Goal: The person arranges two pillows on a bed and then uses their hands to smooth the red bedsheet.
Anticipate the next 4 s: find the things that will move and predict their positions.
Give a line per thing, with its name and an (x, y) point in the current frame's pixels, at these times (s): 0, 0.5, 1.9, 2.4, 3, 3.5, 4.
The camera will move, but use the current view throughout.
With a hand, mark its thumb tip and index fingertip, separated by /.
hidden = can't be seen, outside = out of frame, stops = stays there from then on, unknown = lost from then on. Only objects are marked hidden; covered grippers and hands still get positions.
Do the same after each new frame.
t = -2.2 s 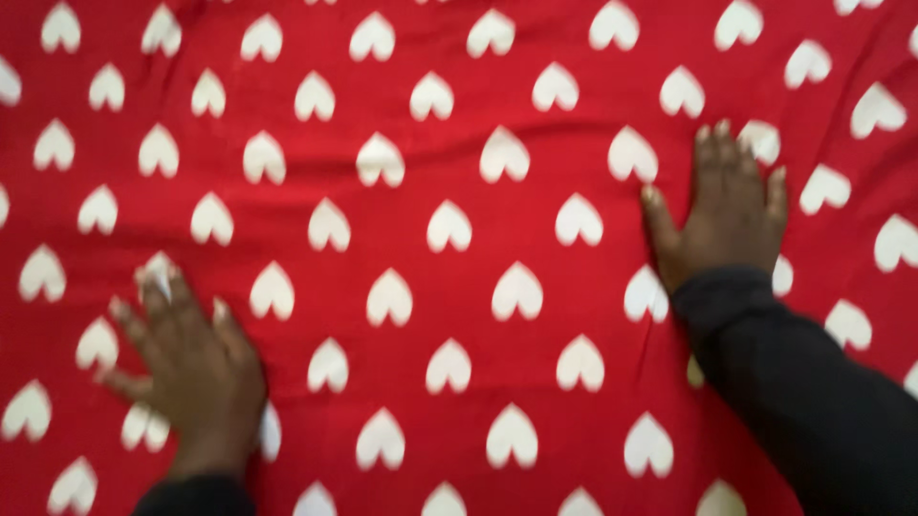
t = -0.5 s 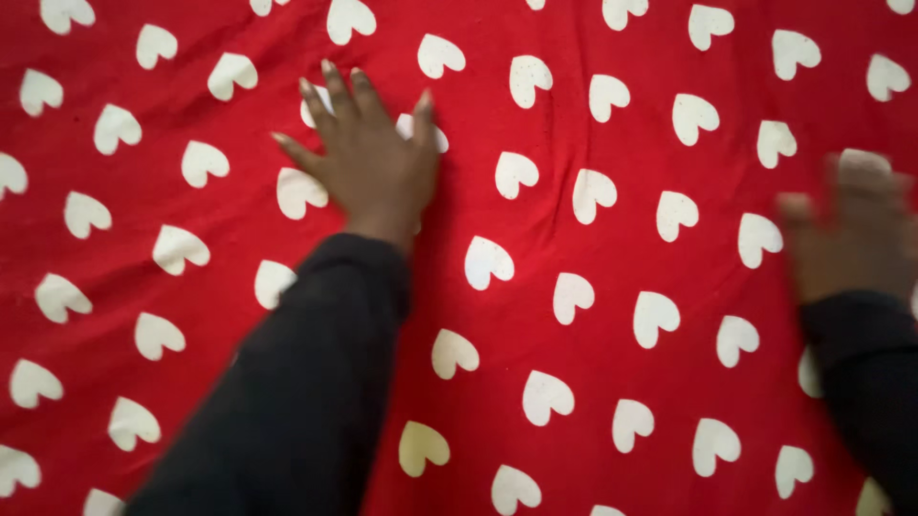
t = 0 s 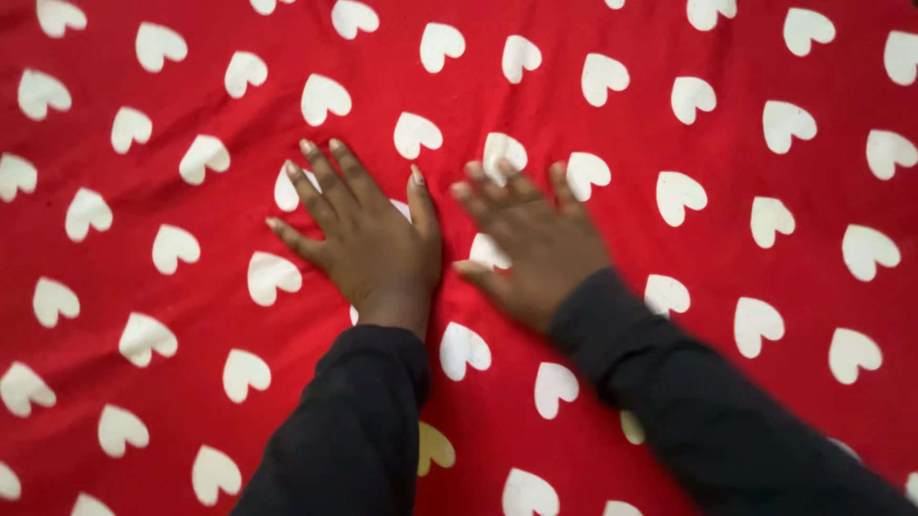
red bedsheet with white hearts: (459, 258) (464, 234) (540, 198) (551, 166) (597, 138) (680, 164) (633, 170)
left hand: (417, 179)/(333, 146) (418, 189)/(337, 156) (512, 102)/(455, 49) stops

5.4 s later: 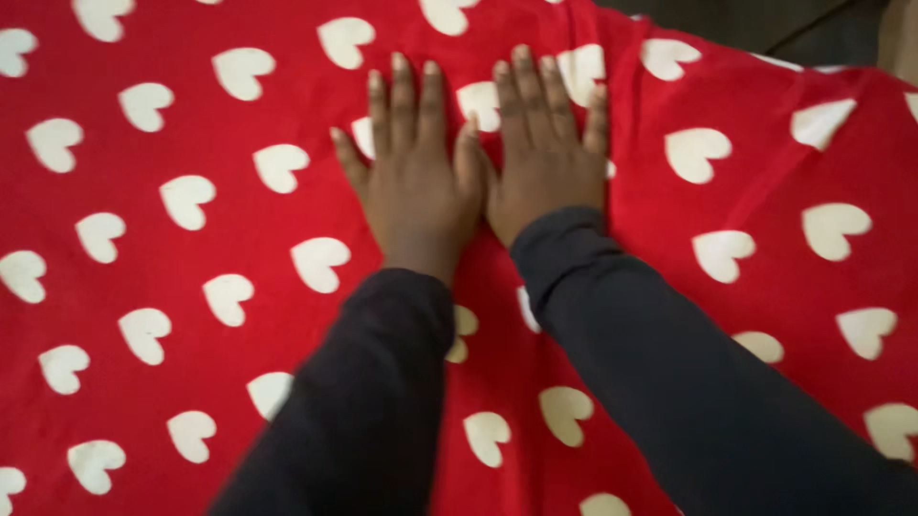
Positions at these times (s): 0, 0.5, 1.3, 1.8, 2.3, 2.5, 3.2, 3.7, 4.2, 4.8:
red bedsheet with white hearts: (473, 280) (497, 230) (550, 252) (585, 258) (616, 241) (610, 245) (566, 295) (609, 397) (643, 377) (586, 323)
right hand: (485, 154)/(509, 76) (798, 155)/(887, 73) outside (685, 230)/(733, 145) (856, 210)/outside (545, 322)/(564, 235) outside (578, 394)/(614, 322) outside (802, 399)/outside

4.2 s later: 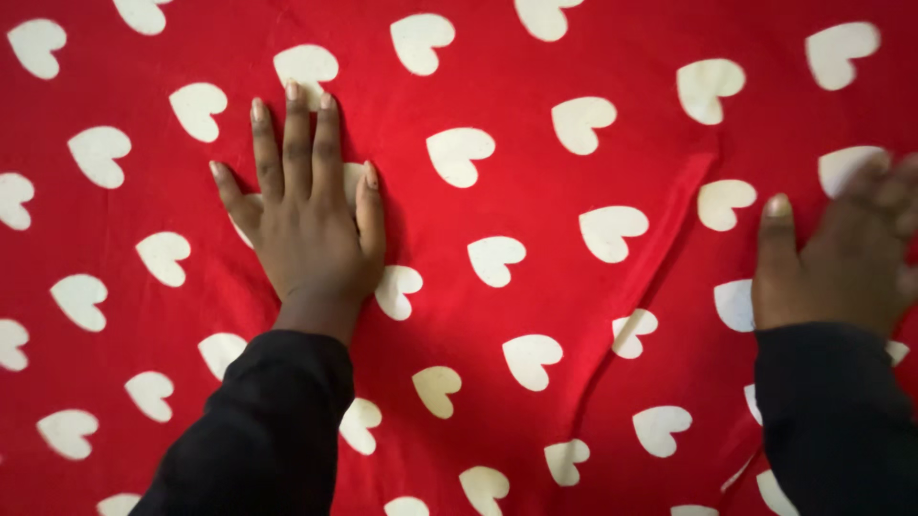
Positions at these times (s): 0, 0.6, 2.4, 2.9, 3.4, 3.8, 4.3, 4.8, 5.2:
red bedsheet with white hearts: (459, 258) (402, 206) (413, 470) (417, 413) (415, 409) (396, 423) (415, 494) (446, 484) outside
right hand: (772, 200)/(892, 148) (627, 270)/(759, 225) (403, 403)/(459, 345) (428, 427)/(474, 368) (430, 423)/(477, 365) (430, 421)/(479, 371) (432, 413)/(471, 362) (760, 502)/(857, 490) (430, 506)/(461, 450)

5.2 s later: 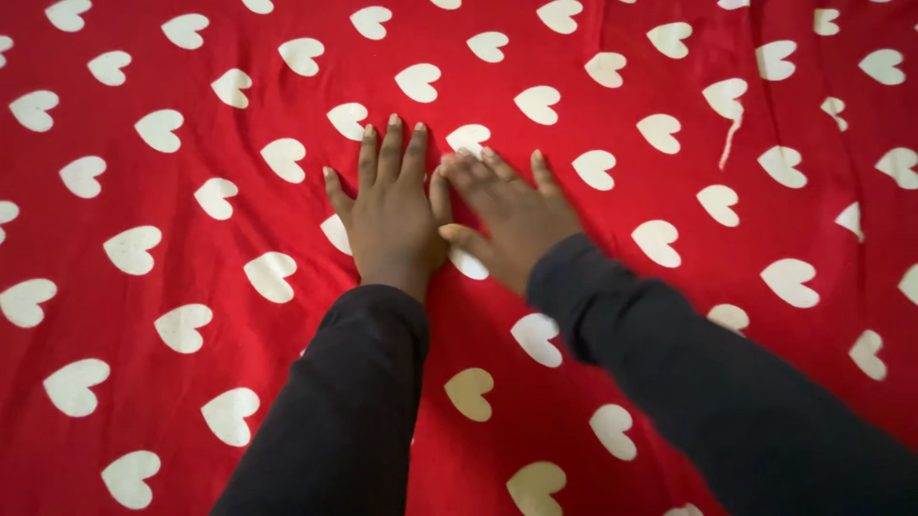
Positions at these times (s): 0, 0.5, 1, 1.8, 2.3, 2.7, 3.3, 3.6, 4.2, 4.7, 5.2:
red bedsheet with white hearts: (459, 265) (463, 264) (471, 270) (468, 277) (485, 281) (539, 295) (507, 317) (446, 341) (466, 334) (386, 369) (329, 346)
left hand: (443, 168)/(419, 124) (446, 165)/(418, 125) (442, 170)/(420, 126) (445, 172)/(422, 127) (447, 169)/(425, 124) (456, 170)/(431, 127) (443, 286)/(394, 227) (268, 345)/(212, 311) (561, 270)/(518, 202) (286, 338)/(236, 289) (279, 342)/(227, 292)
right hand: (454, 228)/(465, 154) (788, 158)/(853, 138) (523, 176)/(542, 111) (669, 210)/(748, 153) (618, 286)/(665, 206) (698, 258)/(766, 206) (694, 258)/(761, 204) (700, 256)/(765, 204) (701, 260)/(764, 208) (704, 262)/(762, 214) (340, 297)/(354, 216)

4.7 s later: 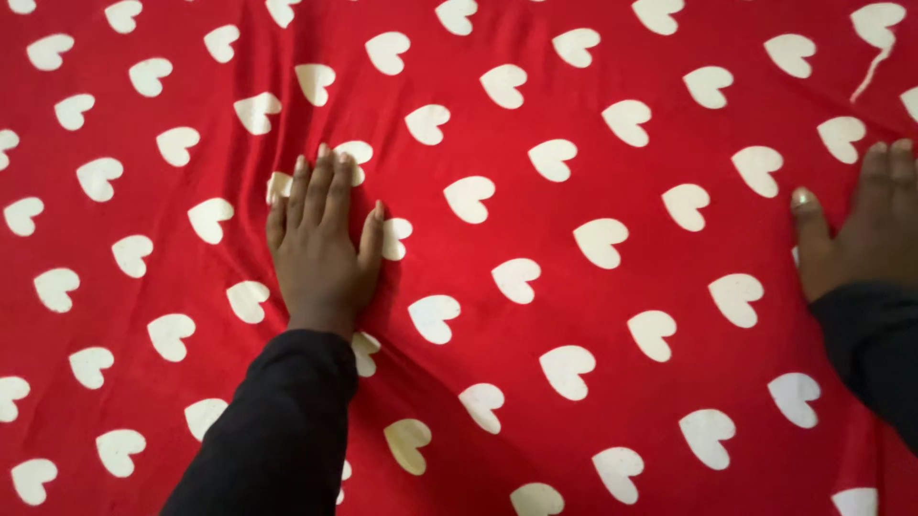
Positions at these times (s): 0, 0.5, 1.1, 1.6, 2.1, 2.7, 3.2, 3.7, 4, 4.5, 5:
red bedsheet with white hearts: (459, 258) (414, 224) (303, 142) (291, 149) (339, 168) (391, 183) (435, 219) (455, 216) (472, 216) (488, 218) (467, 225)
left hand: (378, 210)/(342, 158) (373, 212)/(335, 159) (302, 210)/(282, 153) (320, 139)/(291, 90) (243, 186)/(189, 137) (354, 174)/(327, 123) (413, 169)/(403, 120) (419, 169)/(404, 116) stops
right hand: (803, 204)/(885, 160) (429, 182)/(455, 103) (419, 195)/(435, 124) (423, 191)/(438, 119) (424, 189)/(441, 119) (422, 191)/(441, 121) (423, 184)/(440, 120) (704, 188)/(770, 142) (667, 171)/(730, 130) (674, 134)/(729, 71) (507, 174)/(504, 109)

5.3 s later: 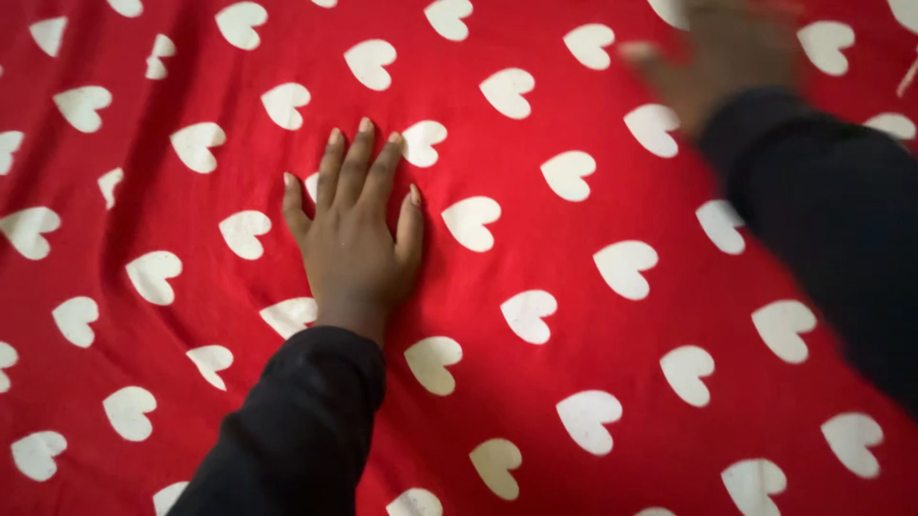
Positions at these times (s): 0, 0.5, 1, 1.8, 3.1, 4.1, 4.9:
red bedsheet with white hearts: (459, 258) (524, 207) (647, 124) outside outside outside outside
left hand: (415, 196)/(395, 139) (484, 150)/(450, 85) (742, 39)/outside outside outside outside outside
right hand: (648, 62)/(692, 8) (874, 89)/outside (874, 89)/outside (880, 82)/outside outside outside outside

